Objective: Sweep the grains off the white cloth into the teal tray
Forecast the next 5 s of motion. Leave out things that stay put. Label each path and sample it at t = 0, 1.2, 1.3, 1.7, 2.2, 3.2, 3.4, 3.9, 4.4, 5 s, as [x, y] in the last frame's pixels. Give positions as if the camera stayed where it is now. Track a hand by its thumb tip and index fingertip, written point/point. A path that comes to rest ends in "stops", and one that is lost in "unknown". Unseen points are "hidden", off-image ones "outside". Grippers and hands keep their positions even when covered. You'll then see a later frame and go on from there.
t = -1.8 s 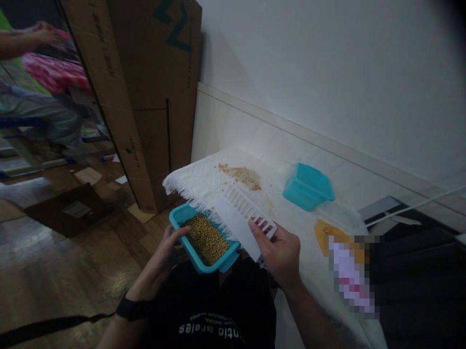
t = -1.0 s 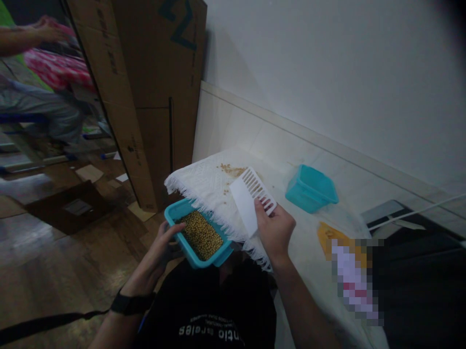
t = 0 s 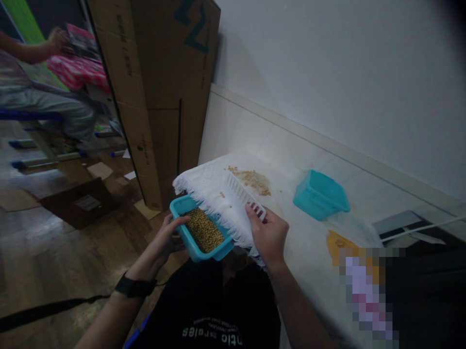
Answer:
white slotted plastic scraper: [242, 201] [268, 191] [270, 189] [264, 190] [253, 188] [250, 192] [247, 192] [244, 195] [243, 195] [244, 189]
right hand: [248, 206]/[245, 212] [274, 188]/[274, 197] [276, 188]/[277, 197] [270, 187]/[270, 195] [260, 185]/[260, 191] [257, 190]/[257, 198] [254, 192]/[255, 202] [250, 196]/[249, 205] [250, 196]/[248, 203] [251, 188]/[249, 194]

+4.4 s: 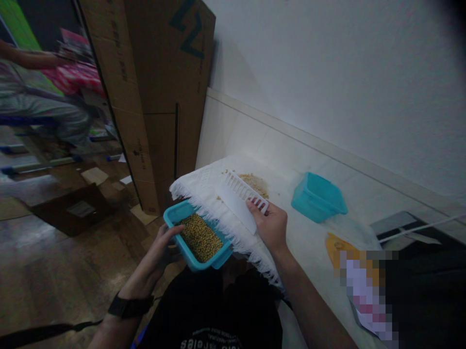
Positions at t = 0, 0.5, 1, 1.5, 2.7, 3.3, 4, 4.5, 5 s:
white slotted plastic scraper: [242, 200] [243, 194] [239, 192] [232, 194] [219, 196] [217, 196] [238, 196] [251, 206] [273, 216]
right hand: [249, 202]/[247, 208] [249, 193]/[248, 199] [245, 191]/[243, 196] [239, 194]/[237, 201] [227, 201]/[224, 205] [225, 201]/[222, 206] [241, 197]/[239, 202] [258, 204]/[255, 208] [280, 216]/[277, 218]

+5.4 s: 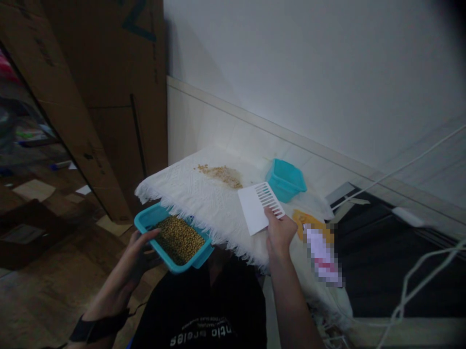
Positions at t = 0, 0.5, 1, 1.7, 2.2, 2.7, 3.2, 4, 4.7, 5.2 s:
white slotted plastic scraper: [260, 207] [272, 212] [269, 207] [258, 208] [265, 194] [270, 191] [259, 189] [246, 172] [239, 174] [243, 165]
right hand: [267, 206]/[266, 208] [278, 211]/[277, 215] [277, 207]/[280, 210] [269, 208]/[269, 208] [273, 192]/[277, 194] [276, 189]/[278, 192] [265, 187]/[263, 191] [250, 170]/[250, 172] [245, 174]/[245, 179] [249, 165]/[250, 165]

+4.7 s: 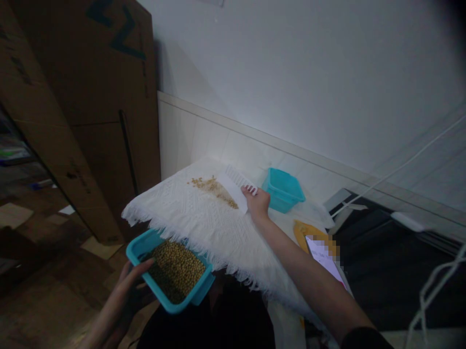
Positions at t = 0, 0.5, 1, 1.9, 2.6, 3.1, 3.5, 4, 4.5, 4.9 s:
teal tray with soybeans: [170, 269] [172, 269] [180, 275] [176, 275] [179, 275] [179, 274] [178, 274] [181, 275] stops
white slotted plastic scraper: [236, 187] [239, 177] [216, 163] [221, 178] [240, 178] [233, 174] [227, 178] [208, 166] [203, 177] [209, 186]
left hand: [157, 259]/[151, 253] [158, 257]/[150, 253] [166, 258]/[154, 252] [166, 262]/[153, 253] [169, 263]/[158, 254] [167, 261]/[159, 254] stops
right hand: [242, 187]/[243, 191] [245, 177]/[246, 177] [220, 163]/[223, 161] [231, 182]/[226, 179] [249, 182]/[244, 180] [239, 180]/[235, 178] [233, 185]/[229, 187] [218, 169]/[215, 167] [216, 175]/[214, 175] [222, 182]/[222, 180]

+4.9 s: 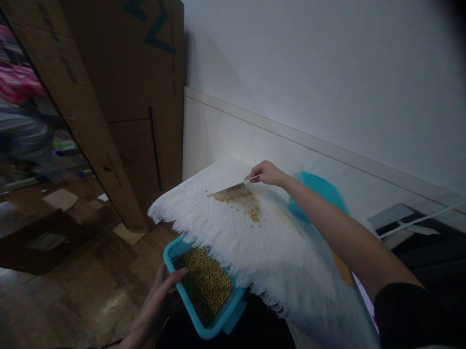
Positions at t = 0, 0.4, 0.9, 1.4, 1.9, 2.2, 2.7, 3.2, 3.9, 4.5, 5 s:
teal tray with soybeans: [204, 284] [204, 284] [203, 283] [204, 284] [206, 285] [207, 287] [211, 290] [212, 287] [233, 304] [234, 308] [235, 311]
white slotted plastic scraper: [233, 187] [244, 187] [224, 184] [242, 192] [224, 201] [248, 205] [254, 173] [251, 184] [268, 205] [278, 225] [292, 231]
pile of loose grains: [239, 201] [239, 203] [237, 201] [240, 206] [255, 218] [255, 218] [255, 218] [243, 203] [247, 209] [248, 210] [250, 214]
left hand: [189, 262]/[178, 254] [190, 264]/[180, 254] [190, 264]/[180, 254] [189, 263]/[179, 255] [193, 265]/[184, 255] [194, 267]/[187, 255] [197, 268]/[189, 255] [199, 268]/[192, 257] [217, 283]/[210, 267] unknown
right hand: [247, 183]/[247, 182] [255, 184]/[252, 181] [237, 184]/[234, 182] [254, 187]/[251, 185] [234, 199]/[236, 194] [257, 202]/[263, 199] [263, 176]/[261, 176] [261, 188]/[257, 189] [282, 213]/[276, 209] [296, 241]/[286, 238] [305, 241]/[299, 241]

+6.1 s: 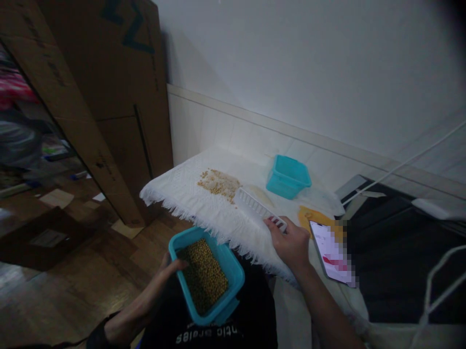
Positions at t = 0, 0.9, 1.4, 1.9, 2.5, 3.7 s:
teal tray with soybeans: [206, 275] [199, 259] [196, 255] stops
white slotted plastic scraper: [258, 212] [253, 215] [241, 212] [230, 214] [251, 248] [252, 220]
left hand: [190, 257]/[188, 243] [182, 244]/[179, 240] [179, 239]/[177, 236] stops
right hand: [266, 217]/[266, 223] [262, 220]/[262, 228] [249, 216]/[250, 224] [239, 218]/[239, 226] [249, 241]/[241, 238] [258, 224]/[259, 231]

